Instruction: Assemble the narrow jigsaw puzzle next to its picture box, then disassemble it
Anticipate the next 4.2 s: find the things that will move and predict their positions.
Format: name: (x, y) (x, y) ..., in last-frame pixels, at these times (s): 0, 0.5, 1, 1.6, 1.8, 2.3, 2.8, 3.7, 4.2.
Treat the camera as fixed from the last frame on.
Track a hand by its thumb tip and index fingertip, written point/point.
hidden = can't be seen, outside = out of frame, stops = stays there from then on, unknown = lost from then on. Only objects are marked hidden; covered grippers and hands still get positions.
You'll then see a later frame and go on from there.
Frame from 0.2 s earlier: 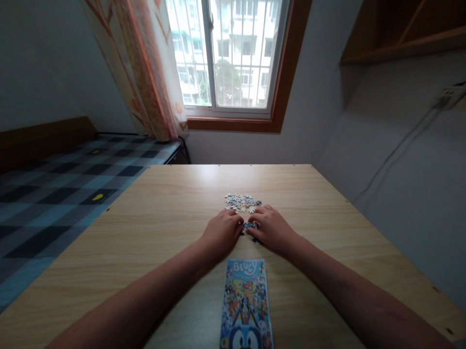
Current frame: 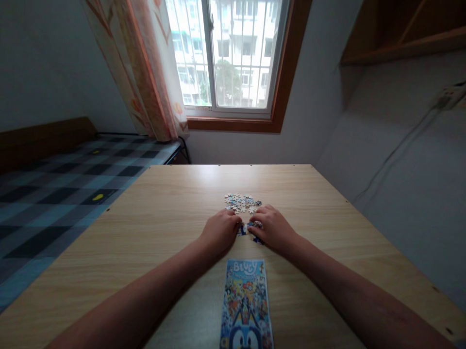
small dark jigsaw piece: hidden (253, 223) (255, 222) (255, 217) (253, 215) (255, 212) (255, 213) hidden hidden
left hand: (238, 225)/(241, 229) (232, 217)/(236, 213) (242, 226)/(242, 223) (241, 228)/(240, 222) (241, 227)/(242, 224) (237, 218)/(244, 219) (234, 213)/(240, 211) (235, 228)/(238, 227) (236, 225)/(239, 224)
right hand: (249, 228)/(250, 226) (253, 220)/(252, 221) (256, 219)/(254, 220) (257, 215)/(257, 216) (257, 216)/(258, 215) (261, 213)/(254, 205) (261, 210)/(255, 201) (245, 228)/(246, 228) (248, 224)/(241, 221)

